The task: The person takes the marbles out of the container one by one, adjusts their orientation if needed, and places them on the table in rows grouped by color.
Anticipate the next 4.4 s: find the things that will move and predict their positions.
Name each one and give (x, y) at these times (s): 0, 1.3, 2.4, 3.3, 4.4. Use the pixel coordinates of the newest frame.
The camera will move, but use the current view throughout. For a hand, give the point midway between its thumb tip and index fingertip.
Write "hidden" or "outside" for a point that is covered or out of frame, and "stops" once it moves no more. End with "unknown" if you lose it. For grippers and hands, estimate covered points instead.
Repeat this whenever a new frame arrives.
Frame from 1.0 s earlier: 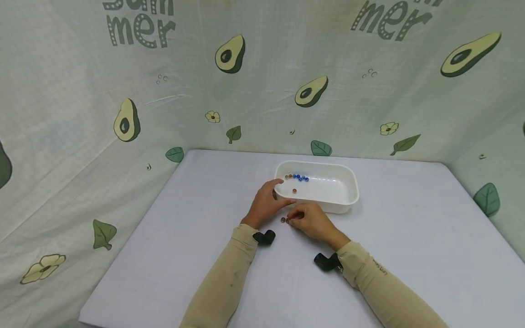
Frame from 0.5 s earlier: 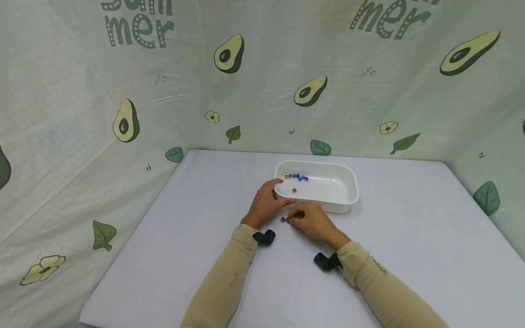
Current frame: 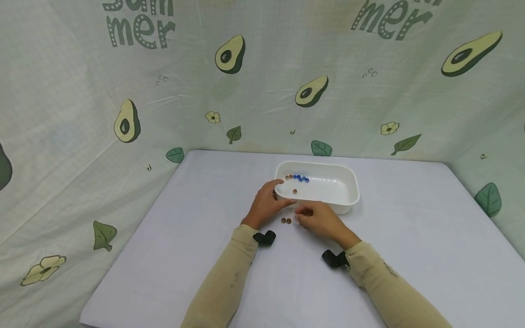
right hand: (298, 218) (313, 189) (311, 172) (300, 183) (297, 194)

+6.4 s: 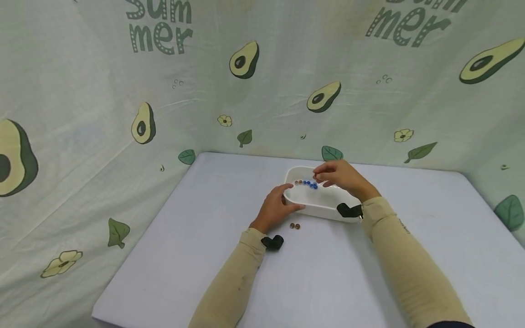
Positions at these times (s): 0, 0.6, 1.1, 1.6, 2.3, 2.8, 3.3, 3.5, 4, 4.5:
amber glass marble: (314, 177) (320, 181) (320, 188) (322, 188) (316, 204) (308, 216) (305, 221) (303, 224) stops
right hand: (317, 175) (324, 181) (323, 184) (325, 190) (321, 207) (313, 218) (308, 225) (307, 227) stops

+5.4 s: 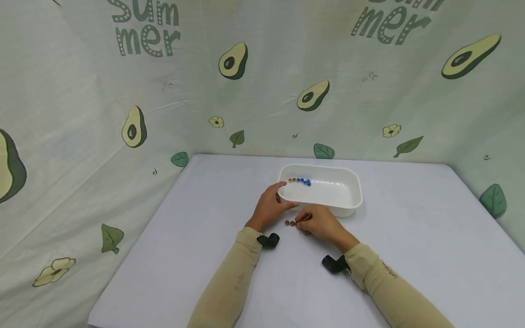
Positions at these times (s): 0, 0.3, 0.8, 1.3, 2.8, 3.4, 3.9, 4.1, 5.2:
right hand: (299, 227) (299, 227) (299, 228) (299, 227) (310, 213) (322, 176) (309, 163) (304, 168) (297, 181)

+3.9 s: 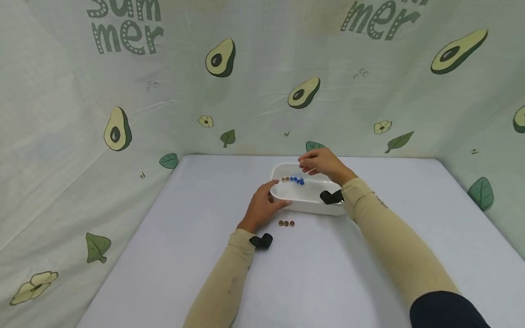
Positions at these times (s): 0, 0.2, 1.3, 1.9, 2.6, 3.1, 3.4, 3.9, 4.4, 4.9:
amber glass marble: (287, 179) (287, 179) (284, 179) (282, 182) (282, 183) (282, 183) (285, 182) (292, 175) (293, 172) (300, 168)
amber glass marble: (283, 179) (283, 179) (283, 179) (275, 186) (280, 188) stops
right hand: (301, 162) (296, 167) (289, 180) (286, 182) (285, 183) (285, 184) (287, 183) (294, 176) (295, 171) (304, 167)

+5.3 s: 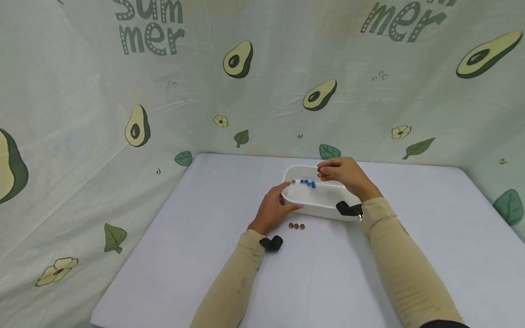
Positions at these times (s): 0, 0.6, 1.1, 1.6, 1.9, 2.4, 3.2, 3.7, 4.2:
amber glass marble: (319, 170) (324, 174) (330, 181) (334, 186) (337, 191) (330, 197) (310, 218) (310, 222) (307, 224)
right hand: (323, 169) (327, 173) (334, 180) (338, 187) (341, 192) (334, 199) (313, 222) (312, 225) (310, 226)

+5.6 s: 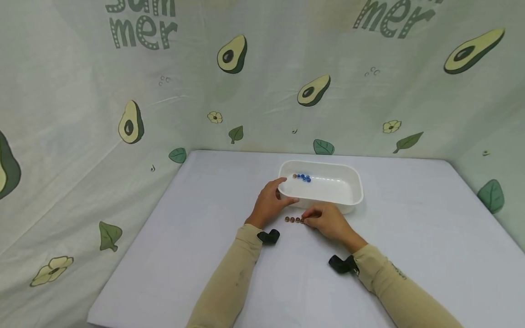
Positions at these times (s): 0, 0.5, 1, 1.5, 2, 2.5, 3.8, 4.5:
right hand: (306, 222) (307, 221) (314, 219) (318, 207) (319, 173) (313, 165) (300, 172) (298, 176)

